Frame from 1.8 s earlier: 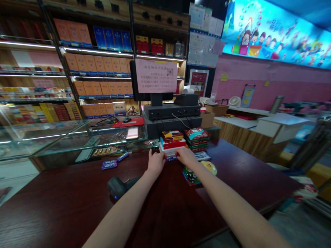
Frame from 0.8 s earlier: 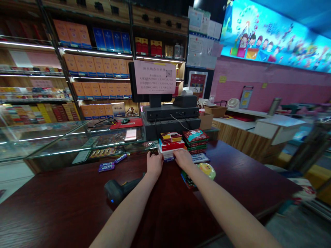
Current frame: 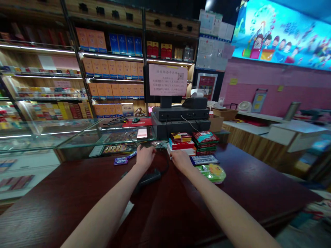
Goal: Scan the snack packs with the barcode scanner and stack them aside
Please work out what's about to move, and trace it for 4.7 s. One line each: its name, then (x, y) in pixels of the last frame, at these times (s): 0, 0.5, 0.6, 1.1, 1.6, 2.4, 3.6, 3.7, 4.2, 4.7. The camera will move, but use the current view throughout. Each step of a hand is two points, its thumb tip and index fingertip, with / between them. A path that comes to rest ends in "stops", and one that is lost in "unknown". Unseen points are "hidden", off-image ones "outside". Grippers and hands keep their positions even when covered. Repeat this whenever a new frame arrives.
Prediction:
purple gum pack: (121, 163) (121, 162) (121, 162) (121, 162) (123, 164) (138, 159) (141, 159) stops
left hand: (153, 154)/(155, 153) (129, 156)/(132, 154) (126, 158)/(129, 155) (116, 164)/(119, 161) (117, 166)/(119, 164) (132, 160)/(130, 158) (133, 161)/(134, 156) stops
right hand: (174, 156)/(171, 157) (156, 157)/(153, 156) (153, 157)/(150, 156) (144, 160)/(139, 158) (141, 161)/(137, 158) (146, 160)/(143, 156) (148, 158)/(145, 155) stops

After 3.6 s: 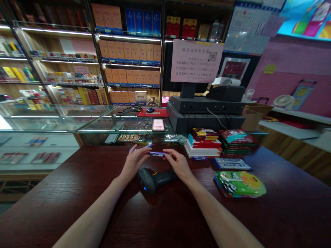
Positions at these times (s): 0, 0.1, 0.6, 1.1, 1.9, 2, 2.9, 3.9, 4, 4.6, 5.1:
black barcode scanner: (155, 180) (155, 180) (155, 180) (155, 180) (155, 180) (155, 180) (154, 179) (157, 169) (157, 169) (151, 179) (150, 180)
purple gum pack: (158, 154) (158, 154) (158, 154) (158, 154) (157, 155) (156, 155) (143, 149) (142, 148) (142, 148) (142, 149) (145, 149)
left hand: (149, 156)/(151, 150) (149, 156)/(152, 150) (149, 155)/(152, 151) (150, 158)/(152, 150) (149, 157)/(150, 154) (148, 156)/(149, 153) (137, 152)/(136, 150) (133, 150)/(134, 149) (134, 151)/(134, 149) (134, 151)/(134, 150) (138, 152)/(138, 149)
right hand: (166, 155)/(163, 151) (166, 155)/(163, 151) (166, 157)/(163, 151) (166, 157)/(162, 153) (164, 158)/(162, 152) (165, 158)/(163, 150) (159, 191)/(154, 174) (162, 179)/(158, 164) (161, 179)/(158, 165) (157, 190)/(152, 173) (153, 184)/(150, 169)

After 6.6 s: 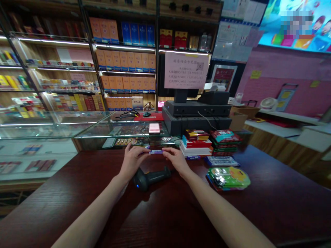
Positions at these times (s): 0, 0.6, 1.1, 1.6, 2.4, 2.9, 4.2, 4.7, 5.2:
purple gum pack: (156, 152) (173, 152) (190, 151) (196, 156) (196, 158) (196, 158) hidden (194, 157) (194, 157)
left hand: (149, 154)/(149, 152) (166, 151)/(165, 151) (179, 153)/(182, 151) (189, 162)/(189, 154) (191, 165)/(190, 162) (190, 165)/(190, 161) (165, 154)/(166, 150) (143, 149)/(144, 147) (143, 154)/(141, 147)
right hand: (163, 152)/(162, 150) (180, 154)/(178, 152) (196, 154)/(194, 153) (204, 157)/(200, 154) (205, 158)/(201, 158) (205, 157)/(201, 157) (183, 155)/(179, 154) (168, 153)/(164, 153) (162, 154)/(157, 153)

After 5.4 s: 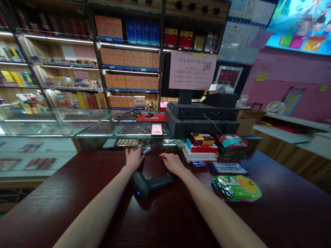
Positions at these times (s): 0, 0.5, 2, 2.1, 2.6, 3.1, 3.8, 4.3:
purple gum pack: (146, 151) (149, 153) (155, 159) (156, 159) (156, 159) (153, 157) (137, 150) (136, 149)
left hand: (144, 156)/(143, 149) (142, 156)/(145, 150) (145, 161)/(147, 154) (146, 161)/(147, 155) (148, 163)/(148, 158) (144, 161)/(145, 158) (129, 155)/(129, 151) (127, 156)/(128, 152)
right hand: (164, 159)/(159, 156) (164, 159)/(159, 156) (164, 162)/(161, 159) (164, 161)/(161, 158) (165, 161)/(161, 157) (163, 163)/(161, 152) (154, 195)/(149, 174) (153, 190)/(150, 174)

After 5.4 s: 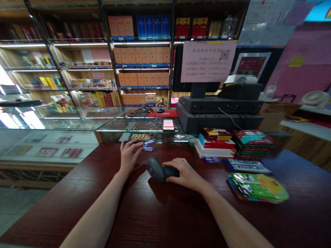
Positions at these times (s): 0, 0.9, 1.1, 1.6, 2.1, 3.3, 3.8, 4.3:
purple gum pack: (149, 142) (154, 145) (158, 146) (164, 147) (163, 145) (198, 142) (216, 154) (215, 157)
left hand: (142, 148)/(143, 144) (146, 148)/(147, 146) (150, 150)/(150, 147) (155, 151)/(156, 148) (155, 148)/(154, 148) (189, 159)/(192, 144) (205, 166)/(206, 149) (211, 169)/(208, 154)
right hand: (166, 181)/(163, 166) (165, 173)/(162, 162) (172, 161)/(169, 150) (173, 160)/(171, 146) (173, 158)/(171, 145) (209, 152)/(205, 140) (227, 156)/(218, 148) (228, 159)/(220, 158)

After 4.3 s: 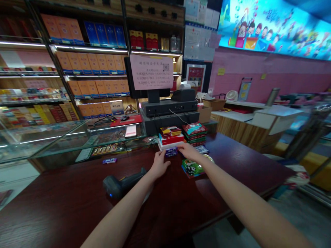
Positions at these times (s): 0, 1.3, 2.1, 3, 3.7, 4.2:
left hand: (169, 162)/(166, 150) (170, 160)/(167, 152) (146, 154)/(151, 150) (109, 158)/(111, 155) (102, 165)/(104, 155) (104, 168)/(106, 160)
right hand: (179, 150)/(175, 151) (179, 150)/(176, 152) (164, 153)/(157, 150) (144, 156)/(137, 155) (141, 159)/(135, 158) (140, 160)/(135, 159)

